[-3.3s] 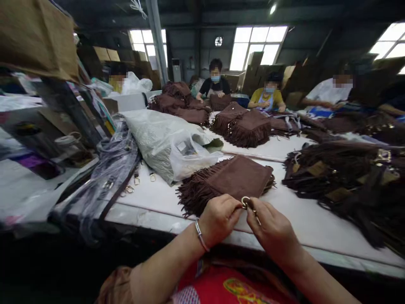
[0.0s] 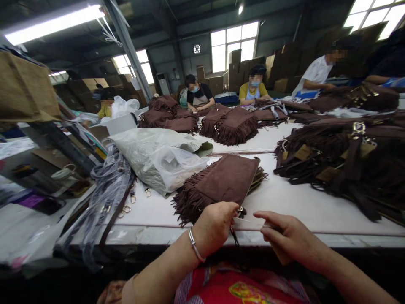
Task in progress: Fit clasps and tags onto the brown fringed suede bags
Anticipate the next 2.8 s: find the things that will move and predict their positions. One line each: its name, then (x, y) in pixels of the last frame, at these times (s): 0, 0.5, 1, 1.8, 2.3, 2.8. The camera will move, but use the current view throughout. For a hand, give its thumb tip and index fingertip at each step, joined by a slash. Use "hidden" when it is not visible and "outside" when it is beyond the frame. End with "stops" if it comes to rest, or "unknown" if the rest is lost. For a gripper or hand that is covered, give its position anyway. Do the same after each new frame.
kraft paper tag with string: (278, 249) (255, 240) (235, 232) (234, 227) (235, 232) hidden
left hand: (234, 216)/(241, 212) (247, 238)/(258, 237) (226, 225)/(231, 224) (227, 223)/(228, 212) (227, 223)/(228, 214) (226, 216)/(227, 210)
right hand: (263, 228)/(253, 217) (259, 254)/(245, 222) (245, 235)/(238, 238) (238, 225)/(237, 226) (234, 221)/(235, 225) (230, 215)/(231, 219)

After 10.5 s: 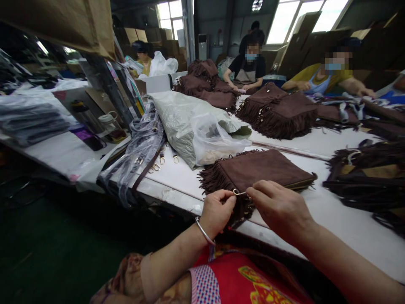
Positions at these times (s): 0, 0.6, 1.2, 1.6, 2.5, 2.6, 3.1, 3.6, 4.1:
kraft paper tag with string: (246, 193) (244, 214) (243, 235) (245, 226) (244, 229) (245, 229) (250, 216) (252, 218) (255, 214)
left hand: (235, 197)/(237, 197) (236, 194)/(236, 193) (233, 207)/(233, 210) (235, 218)/(235, 222) (240, 219)/(238, 219) (239, 217)/(237, 218) (235, 218)/(234, 222) (241, 232)/(236, 228) (237, 243)/(231, 239)
right hand: (256, 195)/(249, 196) (241, 196)/(238, 196) (248, 222)/(242, 212) (247, 222)/(241, 220) (242, 220)/(242, 228) (242, 219)/(242, 228) (249, 218)/(244, 220) (253, 218)/(250, 215) (256, 216)/(255, 219)

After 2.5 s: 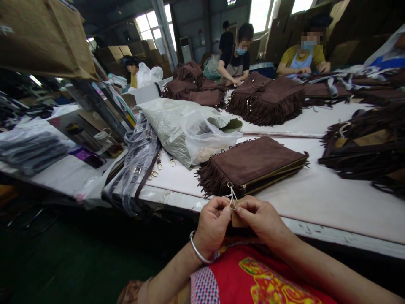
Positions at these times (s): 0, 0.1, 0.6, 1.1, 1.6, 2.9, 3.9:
kraft paper tag with string: (238, 216) (239, 217) (243, 203) (244, 204) (245, 200) (228, 223) (235, 218)
left hand: (233, 208)/(232, 208) (231, 206)/(231, 207) (227, 207)/(228, 211) (234, 219)/(231, 217) (229, 230)/(225, 227) (228, 222)/(225, 234) (230, 174)/(230, 165)
right hand: (235, 208)/(238, 216) (235, 208)/(237, 216) (243, 205)/(238, 208) (244, 204)/(244, 203) (247, 202)/(248, 206) (265, 192)/(261, 184) (278, 173)/(281, 182)

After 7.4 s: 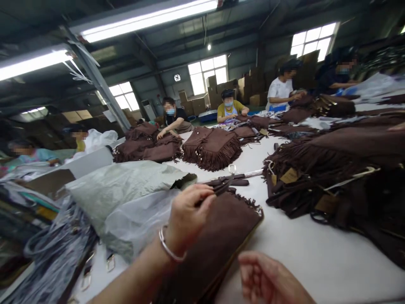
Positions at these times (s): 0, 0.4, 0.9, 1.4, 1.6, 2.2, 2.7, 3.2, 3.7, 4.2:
brown fringed suede bag: (218, 235) (218, 235) (218, 235) (218, 235) (218, 235) (218, 235) (211, 231) (209, 234) (206, 236) (207, 242)
brown strap with gold clasp: (215, 191) outside outside outside outside outside outside outside outside outside
left hand: (214, 198)/(216, 196) outside outside outside outside outside outside outside outside outside
right hand: (260, 247)/(239, 248) (238, 296)/(233, 291) outside outside outside outside outside outside outside outside

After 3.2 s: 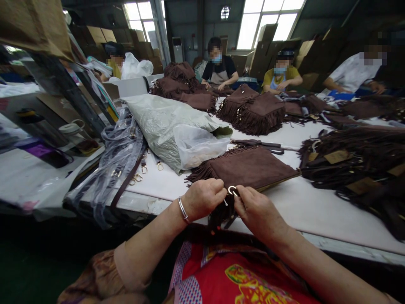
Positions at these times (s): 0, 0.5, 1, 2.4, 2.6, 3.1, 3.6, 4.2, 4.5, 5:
brown fringed suede bag: (247, 169) (246, 168) (247, 171) outside outside (384, 145) stops
kraft paper tag with string: hidden hidden hidden (381, 147) (376, 158) (364, 183) stops
brown strap with gold clasp: (234, 193) (237, 189) (244, 206) outside hidden hidden hidden hidden hidden hidden
brown strap with gold clasp: hidden hidden hidden hidden hidden (278, 137) (309, 144) (267, 211) (251, 232) (248, 230)
left hand: (226, 195)/(222, 197) (232, 192)/(231, 195) (233, 194)/(230, 200) outside unknown
right hand: (236, 197)/(235, 199) (240, 196)/(236, 198) (250, 209)/(244, 208) (299, 213)/(296, 217) unknown

